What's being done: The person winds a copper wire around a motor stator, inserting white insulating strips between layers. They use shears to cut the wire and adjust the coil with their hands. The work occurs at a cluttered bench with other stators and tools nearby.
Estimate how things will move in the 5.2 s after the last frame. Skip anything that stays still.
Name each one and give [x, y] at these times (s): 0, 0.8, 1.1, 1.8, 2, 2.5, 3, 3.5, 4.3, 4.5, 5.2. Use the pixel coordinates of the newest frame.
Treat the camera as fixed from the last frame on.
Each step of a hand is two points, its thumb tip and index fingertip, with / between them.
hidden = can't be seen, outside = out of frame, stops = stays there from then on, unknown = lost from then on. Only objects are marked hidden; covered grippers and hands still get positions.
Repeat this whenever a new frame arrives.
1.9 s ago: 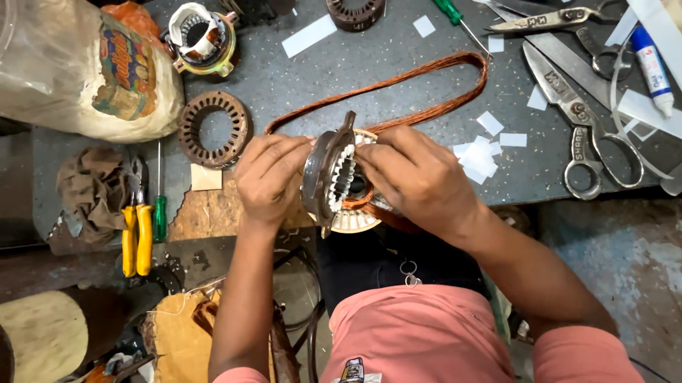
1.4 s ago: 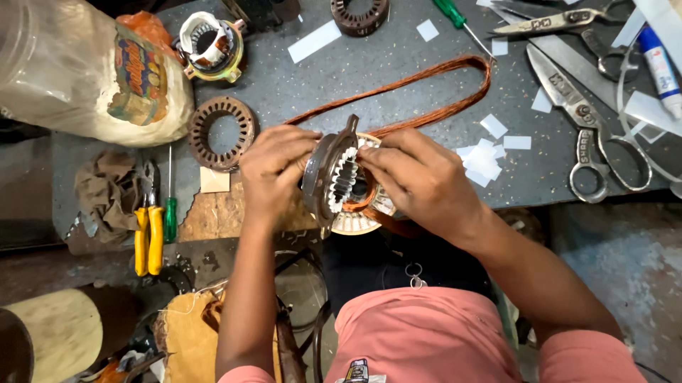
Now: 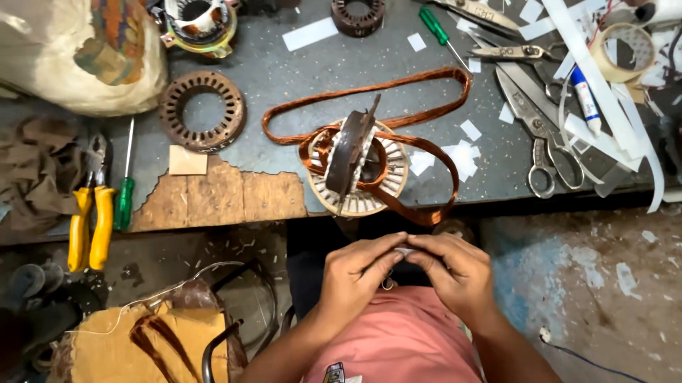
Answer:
dark metal stator with white slot liners: [351, 154] [351, 154] [351, 154] [350, 145] [347, 148] [349, 155] [355, 162] [349, 161] [346, 162] [344, 163] [341, 165]
small white insulating strip: [404, 250] [378, 256] [378, 258] hidden hidden hidden hidden hidden hidden hidden hidden
left hand: [395, 257]/[397, 236] [365, 269]/[366, 244] [365, 266]/[365, 253] [329, 128]/[332, 113] [328, 126]/[331, 114] [326, 134]/[330, 118] [315, 148]/[322, 116] [317, 141]/[325, 118] [309, 143]/[331, 124] [311, 134]/[313, 116] [313, 165]/[309, 134]
right hand: [412, 255]/[413, 237] [383, 266]/[389, 244] [383, 263]/[386, 250] [385, 143]/[378, 128] [383, 150]/[376, 129] [378, 149]/[387, 137] [392, 146]/[390, 131] [392, 169]/[384, 138] [384, 157]/[382, 140] [393, 162]/[375, 140] [370, 169]/[382, 150]

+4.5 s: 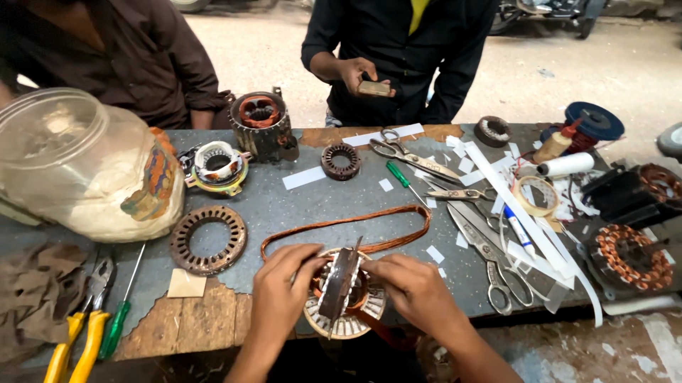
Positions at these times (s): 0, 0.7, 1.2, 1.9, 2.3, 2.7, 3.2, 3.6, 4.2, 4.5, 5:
dark metal stator with white slot liners: [340, 284] [336, 285] [340, 291] [335, 289] [335, 293] [331, 298] [327, 294] [328, 296] [316, 292] [328, 287] [315, 284]
copper wire coil: [375, 324] [375, 324] [375, 324] [375, 324] [375, 324] [375, 324] [375, 324] [375, 324] [375, 324] [436, 318] [428, 320]
left hand: [313, 260]/[315, 245] [312, 285]/[309, 259] [307, 292]/[308, 265] [311, 286]/[317, 260] [317, 275]/[323, 260] [313, 286]/[315, 263] [308, 279]/[313, 263] [319, 269]/[322, 262] [308, 341]/[300, 340] [403, 303]/[423, 267] [393, 293]/[412, 275]
right hand: [381, 282]/[366, 264] [363, 289]/[372, 273] [370, 302]/[365, 277] [362, 296]/[369, 272] [365, 307]/[369, 276] [362, 303]/[368, 274] [366, 297]/[366, 272] [361, 295]/[367, 275] [494, 290]/[478, 255] [434, 318]/[419, 296] [418, 338]/[412, 327]

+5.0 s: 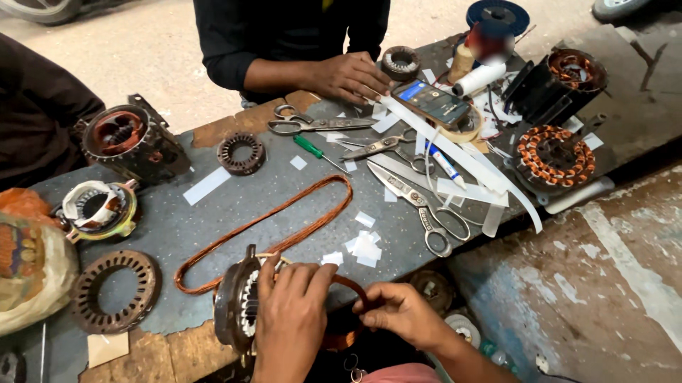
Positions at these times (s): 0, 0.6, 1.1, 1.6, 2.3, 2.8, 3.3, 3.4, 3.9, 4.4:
dark metal stator with white slot liners: [240, 305] [243, 305] [245, 308] [246, 307] [258, 298] [245, 306] [244, 299] [238, 308] [249, 287] [249, 287]
copper wire coil: [346, 312] [347, 312] [345, 312] [346, 312] [348, 311] [337, 311] [347, 304] [349, 309] [304, 280] [312, 316]
left hand: [313, 291]/[328, 266] [317, 286]/[329, 265] [320, 286]/[328, 267] [321, 288]/[328, 267] [320, 295]/[323, 287] [313, 289]/[320, 278] [326, 291]/[335, 265] [329, 294]/[337, 275] [367, 329]/[366, 308] [310, 351]/[299, 346]
right hand: [365, 319]/[358, 308] [375, 314]/[375, 304] [373, 315]/[374, 308] [378, 316]/[376, 307] [372, 317]/[374, 310] [392, 309]/[397, 314] [376, 303]/[360, 293] [372, 307]/[357, 297] [351, 316]/[335, 305] [313, 337]/[288, 323]

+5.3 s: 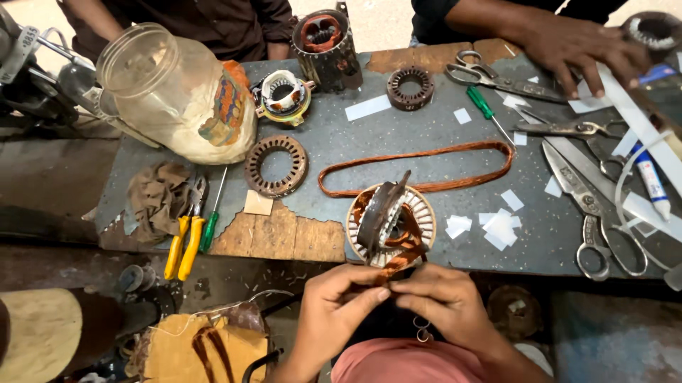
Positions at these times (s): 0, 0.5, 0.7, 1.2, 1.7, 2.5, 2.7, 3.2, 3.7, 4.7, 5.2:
dark metal stator with white slot liners: [382, 217] [376, 205] [377, 190] [367, 207] [369, 213] [367, 216] [363, 214] [363, 213] [361, 210] [365, 207] [366, 208]
copper wire coil: [403, 255] [439, 223] [439, 200] [406, 207] [408, 209] [406, 208] [402, 206] [400, 208] stops
left hand: [381, 293]/[379, 275] [378, 236]/[355, 158] [378, 240]/[345, 162] [355, 247]/[336, 191] [358, 217]/[361, 205] [344, 219]/[346, 208] [354, 219]/[356, 209] [344, 213]/[344, 206] [348, 219]/[362, 209] [335, 214]/[350, 197] [338, 215]/[346, 204]
right hand: [401, 305]/[395, 284] [479, 263]/[461, 251] [474, 260]/[466, 248] [415, 242]/[414, 230] [410, 236]/[416, 230] [400, 237]/[406, 228] [399, 235]/[403, 226] [401, 234]/[410, 219] [401, 233]/[406, 218] [396, 229]/[403, 222] [392, 231]/[401, 222]

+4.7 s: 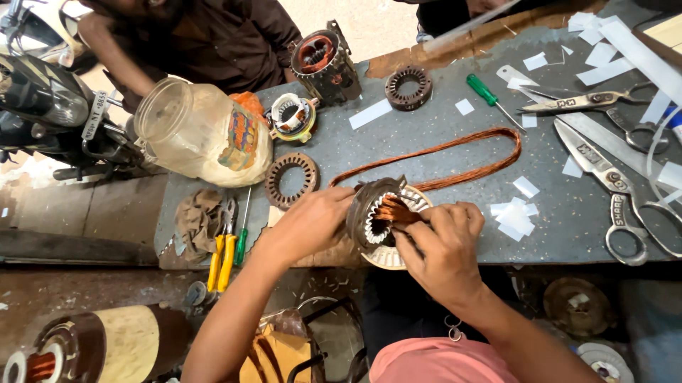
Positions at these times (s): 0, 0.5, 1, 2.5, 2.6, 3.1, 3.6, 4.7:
copper wire coil: [396, 211] [397, 214] [395, 212] [413, 220] [412, 217] [413, 219] [413, 217] [410, 212]
small white insulating strip: [525, 187] [525, 187] [525, 187] [588, 256] [573, 256] [502, 247] [491, 245] hidden
left hand: [342, 225]/[354, 208] [344, 225]/[351, 214] [346, 222]/[353, 214] [354, 223]/[367, 210] [354, 222]/[366, 208] [354, 222]/[367, 212] [357, 220]/[366, 210] [362, 212]/[368, 207]
right hand: [400, 234]/[405, 226] [397, 236]/[404, 226] [396, 234]/[401, 227] [586, 276]/[605, 268] [577, 269]/[590, 265] [508, 262]/[502, 236] [493, 252]/[490, 246] [409, 237]/[411, 228]

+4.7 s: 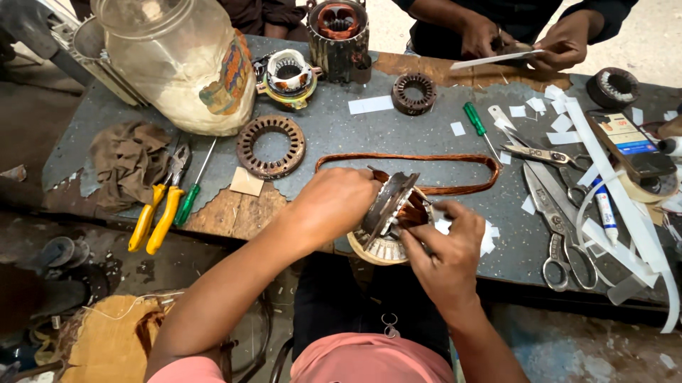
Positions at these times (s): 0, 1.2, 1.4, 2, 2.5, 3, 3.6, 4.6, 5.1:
copper wire coil: [413, 213] [413, 211] [413, 212] [411, 215] [408, 225] [417, 223] [410, 239] [412, 234] [402, 231]
left hand: [362, 200]/[367, 196] [360, 204]/[366, 198] [361, 200]/[367, 197] [359, 205]/[370, 197] [361, 217]/[387, 200] [376, 206]/[389, 192] [377, 212]/[386, 204] [363, 207]/[370, 193] [360, 197]/[362, 185]
right hand: [404, 237]/[412, 228] [406, 239]/[416, 228] [399, 231]/[407, 223] [412, 234]/[435, 222] [416, 223]/[419, 215] [412, 222]/[414, 206] [417, 215]/[417, 199] [424, 211]/[428, 197] [419, 205]/[423, 192]

